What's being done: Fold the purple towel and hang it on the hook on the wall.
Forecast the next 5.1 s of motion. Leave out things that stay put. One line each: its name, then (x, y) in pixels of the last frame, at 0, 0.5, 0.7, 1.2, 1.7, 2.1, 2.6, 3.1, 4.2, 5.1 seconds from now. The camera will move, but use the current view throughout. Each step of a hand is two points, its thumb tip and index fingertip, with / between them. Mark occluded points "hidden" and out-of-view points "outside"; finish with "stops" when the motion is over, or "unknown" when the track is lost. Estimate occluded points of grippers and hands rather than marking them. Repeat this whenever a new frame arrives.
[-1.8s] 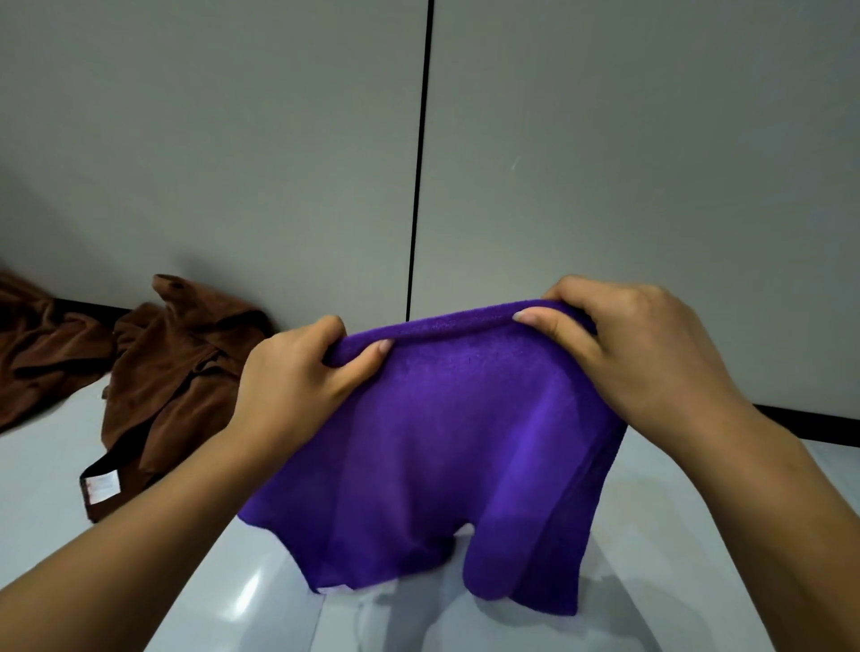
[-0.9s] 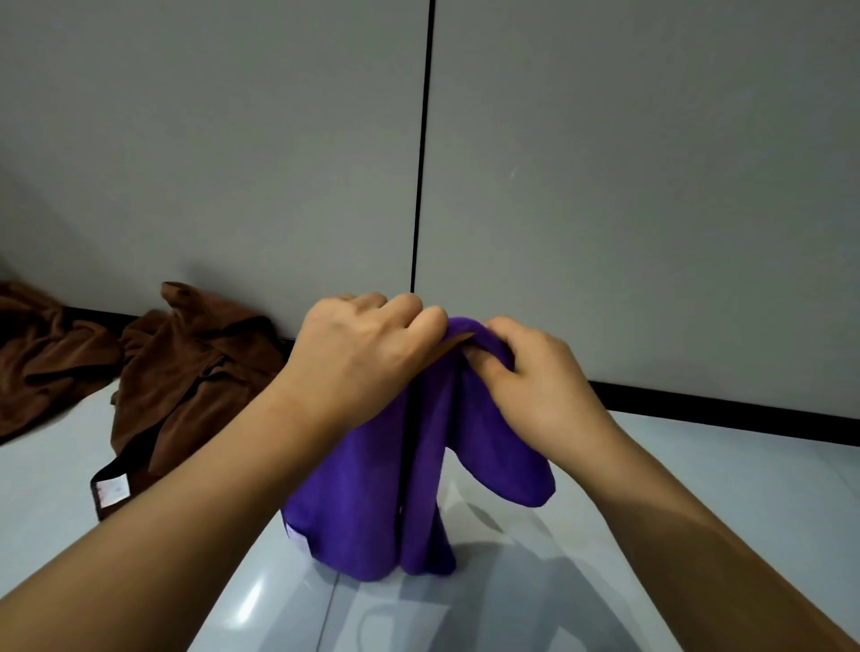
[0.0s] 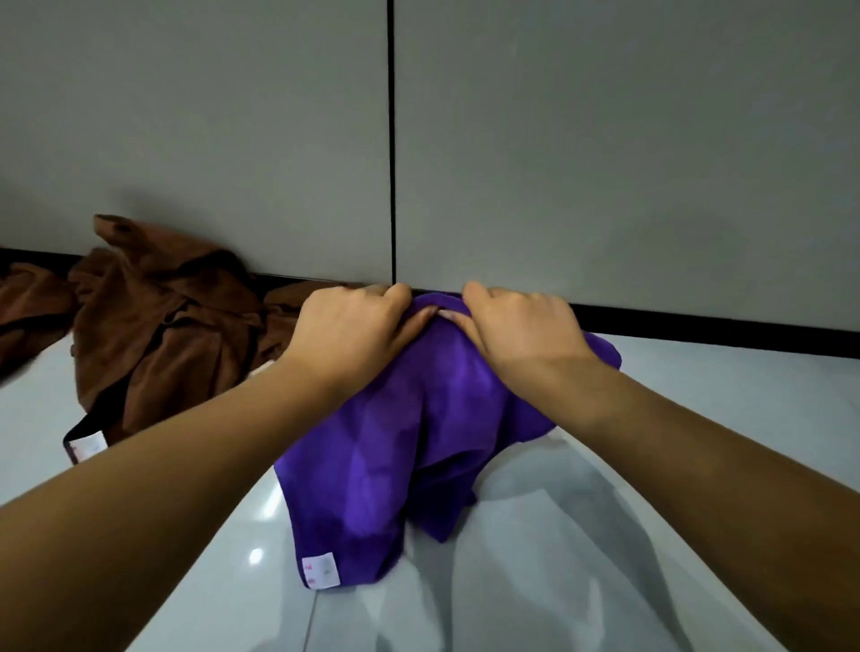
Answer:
purple towel: (417, 423) outside hidden hidden hidden hidden hidden hidden hidden hidden
right hand: (436, 299)/(474, 295) outside unknown

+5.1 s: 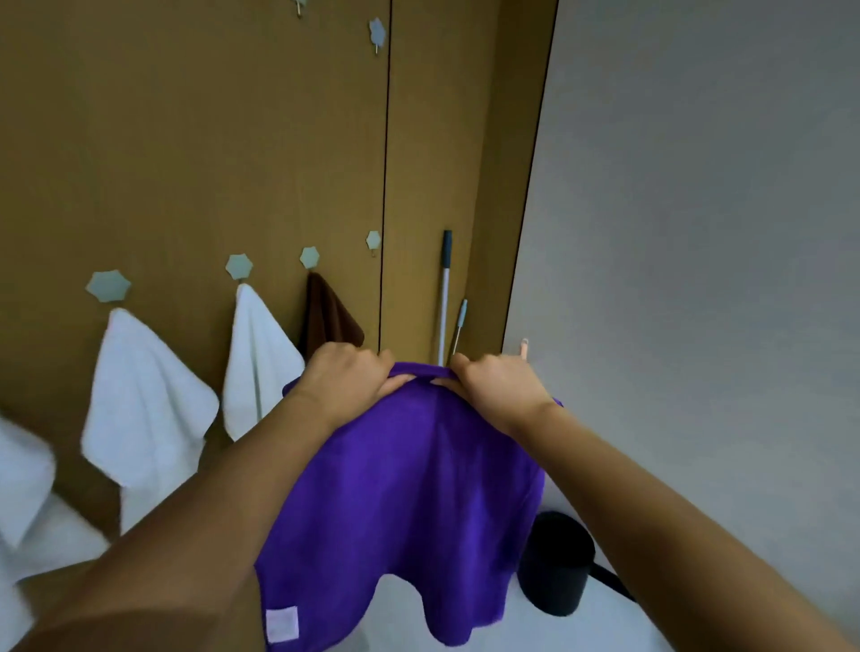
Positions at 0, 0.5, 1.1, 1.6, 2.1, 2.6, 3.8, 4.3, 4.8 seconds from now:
purple towel: (403, 491) (431, 365) (408, 314) (388, 301) (393, 296) (389, 302) (394, 307) (386, 322) (386, 321)
left hand: (420, 374)/(391, 355) (432, 293)/(406, 291) (403, 260)/(383, 261) (373, 253)/(362, 262) (370, 248)/(357, 260) (370, 260)/(365, 271) (385, 280)/(378, 274) (367, 290)/(367, 290) (377, 290)/(368, 295)
right hand: (431, 371)/(453, 361) (438, 295)/(450, 294) (410, 260)/(419, 258) (384, 255)/(391, 257) (385, 248)/(399, 257) (376, 257)/(391, 268) (384, 271)/(379, 268) (383, 285)/(378, 292) (385, 293)/(378, 297)

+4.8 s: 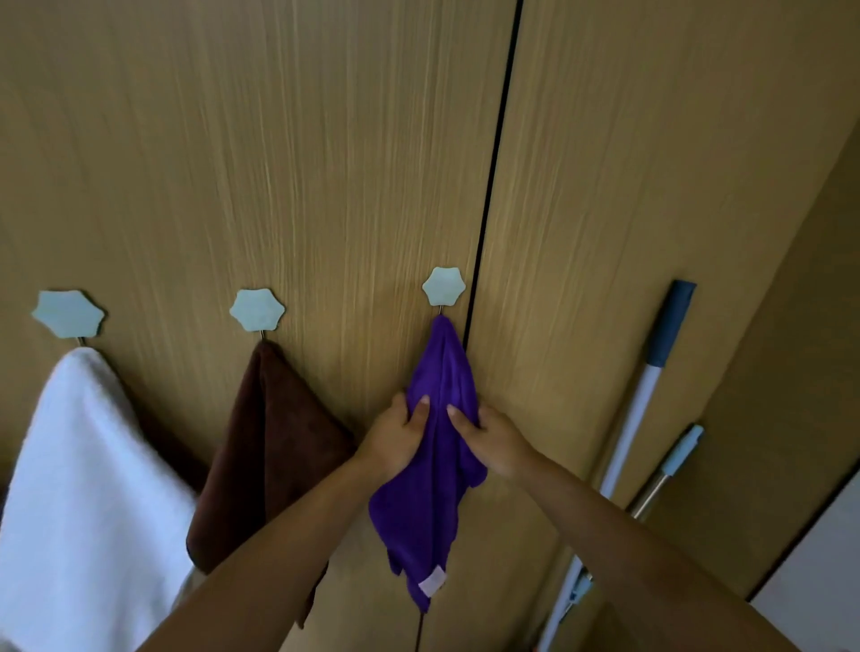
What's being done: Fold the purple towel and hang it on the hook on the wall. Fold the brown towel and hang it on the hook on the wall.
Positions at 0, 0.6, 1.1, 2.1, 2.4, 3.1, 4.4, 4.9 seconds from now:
purple towel: (430, 464) (411, 480) (415, 529) hidden hidden hidden hidden hidden
left hand: (427, 392)/(422, 391) (399, 389)/(392, 376) (336, 438)/(334, 417) unknown
right hand: (442, 404)/(441, 400) (438, 399)/(441, 366) (365, 449)/(369, 414) unknown

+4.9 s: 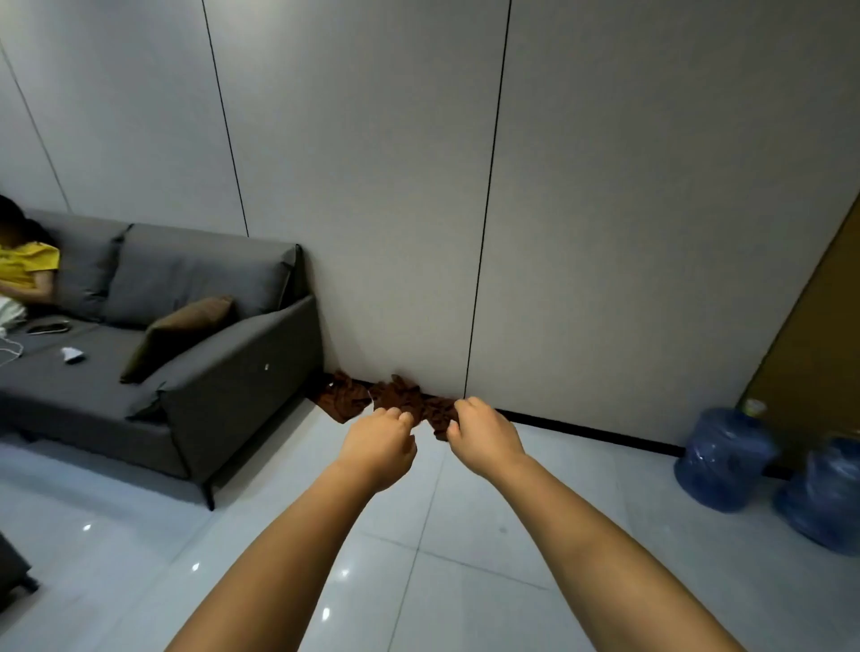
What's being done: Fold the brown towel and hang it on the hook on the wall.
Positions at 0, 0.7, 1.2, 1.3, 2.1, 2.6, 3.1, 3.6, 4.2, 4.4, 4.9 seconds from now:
left hand: (413, 427)/(405, 421) (376, 307)/(377, 307) (383, 291)/(381, 293) (387, 285)/(385, 286) (393, 375)/(394, 368) (392, 402)/(395, 396) (386, 408)/(387, 404) (387, 409)/(385, 407) (386, 400)/(383, 401) (391, 388)/(388, 390) (394, 368)/(391, 376)
right hand: (453, 416)/(457, 415) (396, 306)/(401, 308) (398, 286)/(401, 288) (398, 282)/(401, 284) (410, 359)/(413, 361) (409, 398)/(411, 395) (398, 409)/(398, 412) (396, 411)/(398, 417) (390, 411)/(393, 408) (394, 385)/(398, 381) (404, 351)/(411, 348)

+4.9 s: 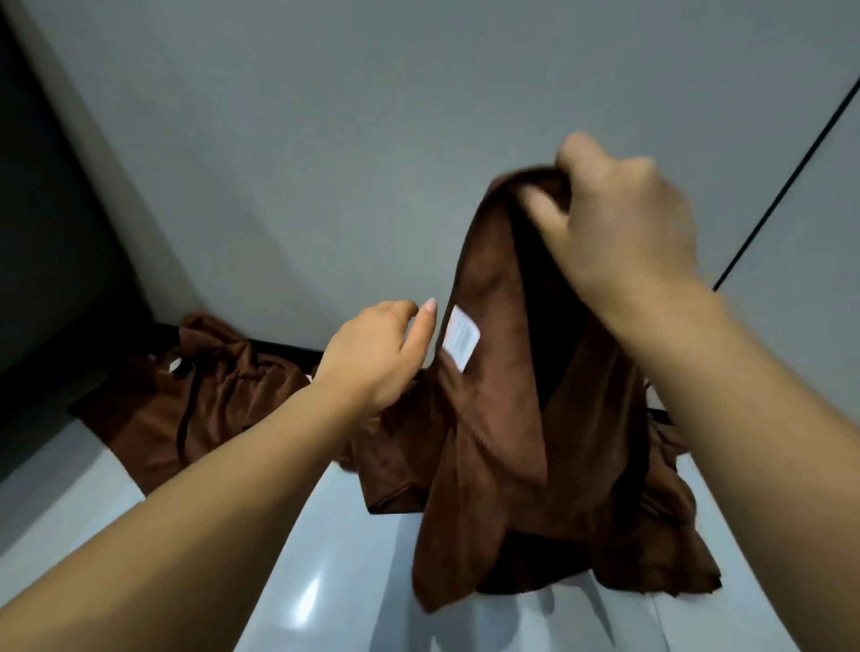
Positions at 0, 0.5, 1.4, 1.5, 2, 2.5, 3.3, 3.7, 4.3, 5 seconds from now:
brown towel: (531, 403) (501, 441) (447, 491) (449, 492) (430, 440) (426, 397) (419, 369) (423, 375) (441, 389) (494, 432)
left hand: (432, 298)/(413, 342) (447, 343)/(438, 360) (412, 370)/(406, 367) (412, 367)/(412, 359) (368, 301)/(339, 321) (287, 249)/(264, 268) (155, 226)/(153, 255) unknown
right hand: (519, 176)/(561, 156) (478, 288)/(510, 280) (437, 366)/(434, 304) (435, 366)/(434, 339) (471, 346)/(478, 353) (515, 335)/(539, 358) (650, 335)/(661, 356) (717, 342)/(721, 364) (764, 338)/(775, 362) (551, 286)/(565, 293)

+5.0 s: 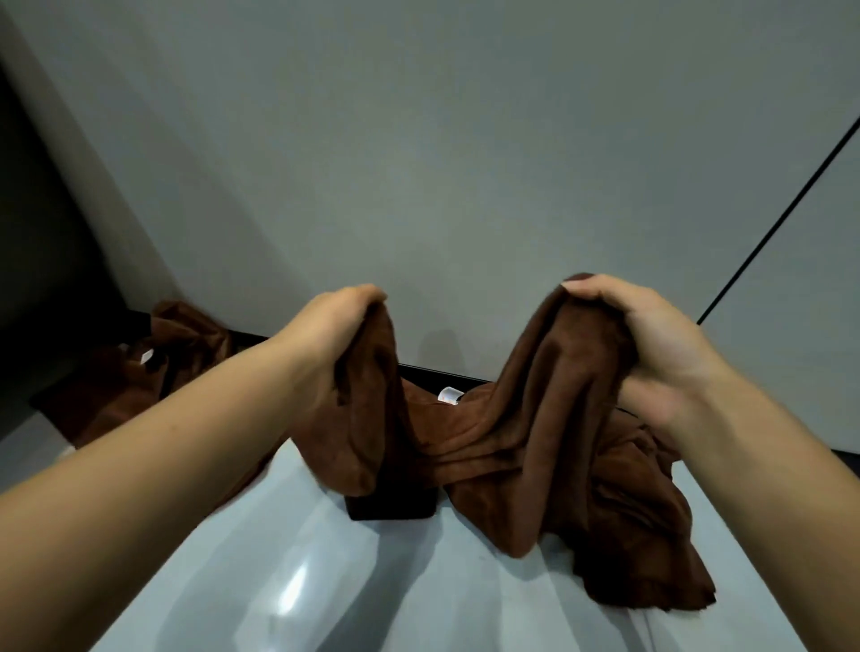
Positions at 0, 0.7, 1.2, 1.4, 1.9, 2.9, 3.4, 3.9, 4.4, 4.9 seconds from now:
brown towel: (484, 437) (445, 449) (451, 450) (438, 452) (436, 457) (376, 406) (361, 433) (334, 464) (384, 417) (398, 428)
left hand: (387, 295)/(388, 322) (456, 363)/(498, 316) (473, 318)/(486, 306) (463, 306)/(484, 300) (466, 307)/(491, 304) (390, 227)/(430, 211) (295, 216)/(325, 191) (272, 224)/(302, 204) (236, 265)/(266, 249) (204, 292)/(228, 284)
right hand: (553, 288)/(568, 296) (499, 301)/(464, 298) (479, 295)/(464, 305) (479, 305)/(457, 317) (476, 325)/(447, 335) (333, 436)/(344, 412) (384, 526)/(406, 546) (336, 602)/(386, 613) (479, 480)/(491, 461) (477, 418)/(546, 410)

